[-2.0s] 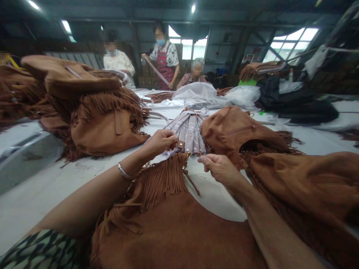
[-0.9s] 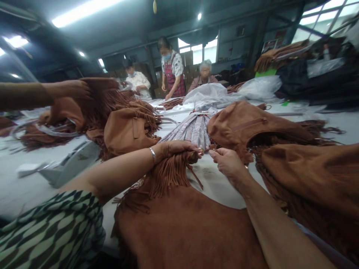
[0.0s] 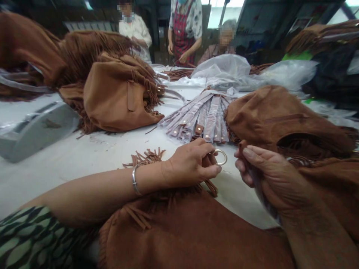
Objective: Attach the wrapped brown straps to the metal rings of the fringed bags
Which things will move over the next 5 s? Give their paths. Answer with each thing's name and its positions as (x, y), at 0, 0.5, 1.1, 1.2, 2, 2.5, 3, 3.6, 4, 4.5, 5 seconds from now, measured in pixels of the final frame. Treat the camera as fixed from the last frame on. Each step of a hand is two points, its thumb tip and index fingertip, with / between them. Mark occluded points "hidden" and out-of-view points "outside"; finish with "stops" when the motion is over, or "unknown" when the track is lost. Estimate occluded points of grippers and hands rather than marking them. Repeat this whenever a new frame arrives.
brown fringed suede bag: (185, 232) (187, 236) (188, 249) (188, 247) (190, 243) (187, 250) (186, 243) (186, 236) (185, 236) stops
plastic-wrapped brown strap: (259, 187) (246, 191) (237, 163) (239, 160) (245, 194) (258, 210) (252, 202) (258, 197) stops
left hand: (218, 169)/(216, 161) (218, 169)/(219, 148) (214, 175)/(219, 169) (214, 171)/(216, 162) (218, 170)/(215, 161) (222, 183)/(219, 170) (227, 189)/(224, 170) (223, 174)/(221, 159) (222, 173)/(223, 155) (221, 176)/(226, 161) (221, 177)/(224, 167)
right hand: (239, 150)/(236, 157) (217, 164)/(222, 169) (222, 166)/(233, 180) (221, 161)/(229, 172) (221, 159)/(226, 168) (229, 167)/(234, 173) (223, 165)/(228, 170) (231, 152)/(229, 167) (232, 157)/(229, 168) (230, 158)/(231, 169) (229, 157)/(229, 169)

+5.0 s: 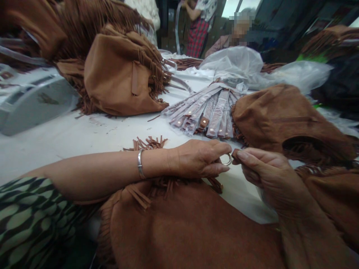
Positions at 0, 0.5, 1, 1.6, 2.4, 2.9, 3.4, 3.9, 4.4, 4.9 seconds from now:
brown fringed suede bag: (182, 223) (182, 226) (183, 226) (182, 224) (180, 228) (179, 222) (179, 229) (181, 225) (184, 235) (178, 226)
plastic-wrapped brown strap: (263, 194) (263, 197) (258, 198) (259, 197) (259, 200) (225, 160) (260, 202) (227, 167) (225, 175) (224, 166)
left hand: (227, 169)/(230, 161) (225, 172)/(229, 162) (226, 173)/(224, 162) (216, 167)/(231, 159) (218, 172)/(224, 167) (215, 161)/(220, 154) (220, 179)/(214, 170) (217, 178)/(214, 163) (218, 181)/(214, 166) (216, 169)/(212, 160)
right hand: (237, 150)/(235, 163) (236, 152)/(233, 165) (230, 157)/(230, 171) (232, 155)/(232, 171) (230, 160)/(238, 173) (225, 154)/(222, 170) (227, 160)/(241, 173) (226, 164)/(232, 180) (221, 176)/(231, 193) (223, 166)/(227, 183)

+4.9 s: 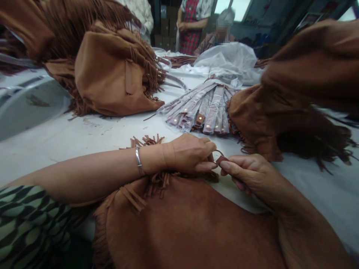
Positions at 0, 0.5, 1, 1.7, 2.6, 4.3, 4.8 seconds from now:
brown fringed suede bag: (179, 223) (198, 231) (179, 204) outside (214, 254) outside (225, 224)
plastic-wrapped brown strap: (223, 161) (319, 232) (320, 224) (349, 182) (288, 163) (340, 183) (282, 168)
left hand: (215, 165)/(211, 156) (219, 165)/(217, 159) (226, 139)/(225, 133) unknown
right hand: (222, 162)/(226, 179) (309, 182)/(293, 190) outside (316, 183)/(322, 187) (288, 172)/(287, 178) (290, 223)/(283, 222) outside/(353, 176)

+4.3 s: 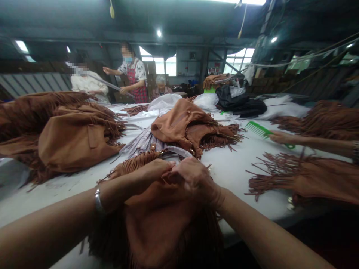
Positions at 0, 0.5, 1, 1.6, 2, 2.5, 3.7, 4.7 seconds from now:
brown fringed suede bag: (160, 217) (170, 202) (165, 204) (155, 219) (145, 223) (129, 229) (135, 212) (134, 215)
plastic-wrapped brown strap: (181, 152) (190, 156) (200, 158) (199, 161) (191, 163) (192, 165) (154, 159) (154, 160)
left hand: (179, 166)/(178, 174) (216, 172)/(217, 171) (213, 179)/(206, 179) (205, 173)/(204, 179) (194, 170)/(197, 177) (184, 175)/(177, 167) (177, 173)/(177, 169) (181, 174)/(178, 157)
right hand: (171, 174)/(173, 176) (217, 140)/(216, 148) (222, 141)/(221, 145) (212, 145)/(211, 149) (198, 154)/(201, 159) (193, 157)/(197, 162) (179, 162)/(183, 164) (178, 158)/(183, 165)

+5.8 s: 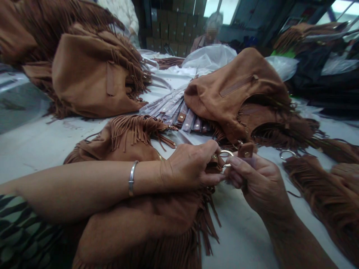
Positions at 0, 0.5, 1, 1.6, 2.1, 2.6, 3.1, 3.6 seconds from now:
brown fringed suede bag: (143, 209) (140, 208) (142, 211) (139, 229) (142, 233) (141, 218) (137, 217) (137, 215)
plastic-wrapped brown strap: (188, 140) (189, 142) (237, 183) (234, 177) (237, 183) (208, 151) (199, 147) (199, 150)
left hand: (225, 175)/(218, 156) (231, 172)/(216, 160) (244, 175)/(231, 173) (243, 162)/(217, 171) (238, 167)/(227, 189) (231, 167)/(227, 193) (224, 166)/(219, 187) (224, 173)/(222, 187)
right hand: (230, 157)/(234, 167) (250, 157)/(234, 168) (248, 170)/(244, 187) (265, 154)/(251, 159) (255, 160)/(244, 173) (241, 161)/(235, 176) (237, 164)/(232, 178) (235, 165)/(230, 179)

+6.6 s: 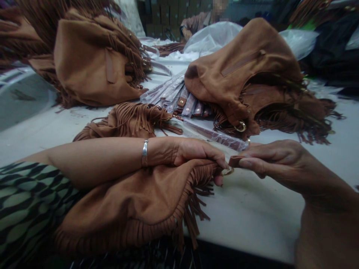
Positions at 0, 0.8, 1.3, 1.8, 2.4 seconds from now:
plastic-wrapped brown strap: hidden (218, 140) (220, 135) (219, 132) (197, 122)
left hand: (226, 167)/(223, 178) (229, 163)/(222, 173) (227, 153)/(220, 167) (240, 144)/(221, 166) (233, 136)/(224, 156)

